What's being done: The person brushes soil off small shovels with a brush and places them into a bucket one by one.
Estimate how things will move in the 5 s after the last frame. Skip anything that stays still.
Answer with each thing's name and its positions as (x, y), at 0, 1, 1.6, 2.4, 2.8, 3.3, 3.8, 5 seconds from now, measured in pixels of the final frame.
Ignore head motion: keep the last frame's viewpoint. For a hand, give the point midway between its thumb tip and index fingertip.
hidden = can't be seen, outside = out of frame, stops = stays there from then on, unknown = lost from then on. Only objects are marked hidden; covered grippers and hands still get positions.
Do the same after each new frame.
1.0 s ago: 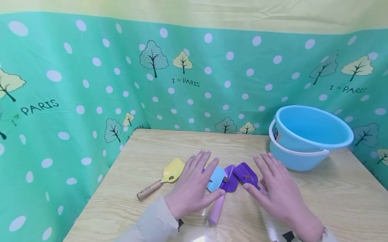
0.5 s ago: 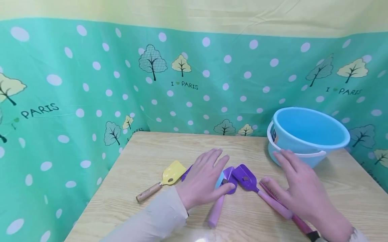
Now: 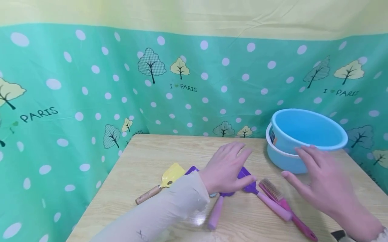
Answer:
light blue plastic bucket: (304, 138) (304, 138) (304, 138) (306, 140) (306, 140) (305, 140) (303, 140) (291, 140)
left hand: (253, 164) (286, 153) (284, 145) (284, 141) (286, 139) (288, 137) (288, 139) (275, 141)
right hand: (289, 165) (333, 148) (346, 138) (349, 140) (337, 141) (342, 139) (336, 140) unknown

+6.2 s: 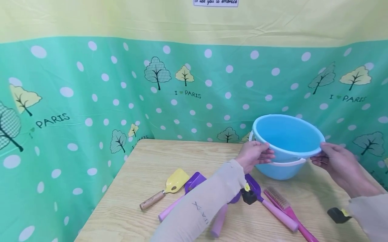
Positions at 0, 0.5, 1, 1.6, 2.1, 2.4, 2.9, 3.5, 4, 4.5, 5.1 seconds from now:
light blue plastic bucket: (286, 146) (282, 146) (278, 145) (272, 145) (267, 144) (264, 144) (259, 143) (254, 143) (249, 142) (244, 141) (238, 141)
left hand: (270, 147) (267, 147) (262, 147) (256, 146) (251, 145) (248, 145) (243, 146) (238, 145) (233, 144) (227, 144) (221, 145)
right hand: (318, 145) (315, 144) (310, 143) (304, 142) (297, 141) (293, 140) (288, 139) (282, 139) (276, 138) (269, 137) (263, 137)

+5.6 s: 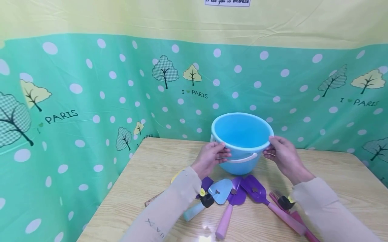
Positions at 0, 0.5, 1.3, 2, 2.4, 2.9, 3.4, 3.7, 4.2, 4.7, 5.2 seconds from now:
yellow shovel with wooden handle: (173, 179) (173, 179) (173, 179) (173, 179) (173, 179) (173, 179) (173, 179) (173, 179) (173, 179) (170, 188) (171, 187)
left hand: (224, 146) (221, 146) (215, 151) (200, 166) (191, 174) (181, 184) (172, 188) (168, 190) (164, 193) (162, 198) (161, 198)
right hand: (267, 139) (264, 138) (268, 143) (277, 160) (283, 171) (292, 187) (298, 204) (300, 217) (301, 229) stops

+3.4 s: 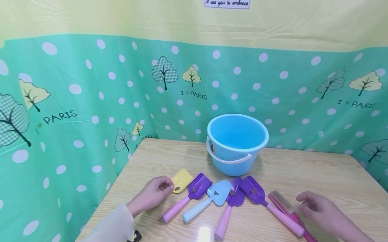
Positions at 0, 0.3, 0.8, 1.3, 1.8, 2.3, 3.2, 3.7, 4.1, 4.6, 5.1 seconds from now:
pink scrub brush: (293, 216) (293, 216) (293, 216) (293, 216) (295, 212) (297, 210) (298, 200) (292, 195) (285, 194) (271, 194) (260, 194)
left hand: (171, 189) (167, 192) (163, 194) (161, 199) (160, 199) (161, 200) (163, 200) (165, 199) stops
right hand: (297, 205) (298, 218) (299, 230) (298, 230) (301, 230) (302, 230) (305, 213) (298, 204) (290, 203) (277, 202) (264, 202)

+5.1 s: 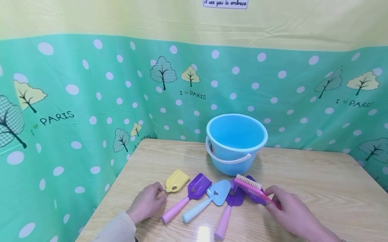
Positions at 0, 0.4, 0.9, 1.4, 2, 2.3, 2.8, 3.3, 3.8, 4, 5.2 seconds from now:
pink scrub brush: (259, 194) (248, 195) (234, 194) (217, 187) (199, 185) (194, 186) (187, 184) (184, 186) (185, 185) (185, 185) (188, 179)
right hand: (264, 201) (251, 205) (238, 201) (219, 193) (201, 190) (194, 191) (186, 191) (182, 193) (183, 191) (184, 190) (188, 184)

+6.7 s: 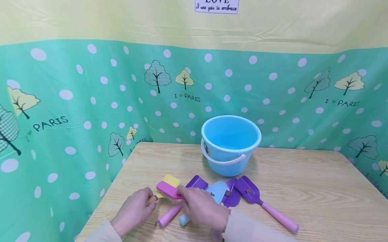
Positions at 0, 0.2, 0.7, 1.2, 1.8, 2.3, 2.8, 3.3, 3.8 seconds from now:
pink scrub brush: (176, 194) (177, 192) (184, 185) (190, 179) (176, 192) (181, 188) (187, 181) (191, 174) (192, 173)
right hand: (176, 202) (177, 201) (185, 193) (188, 185) (176, 199) (181, 196) (187, 187) (193, 177) (194, 179)

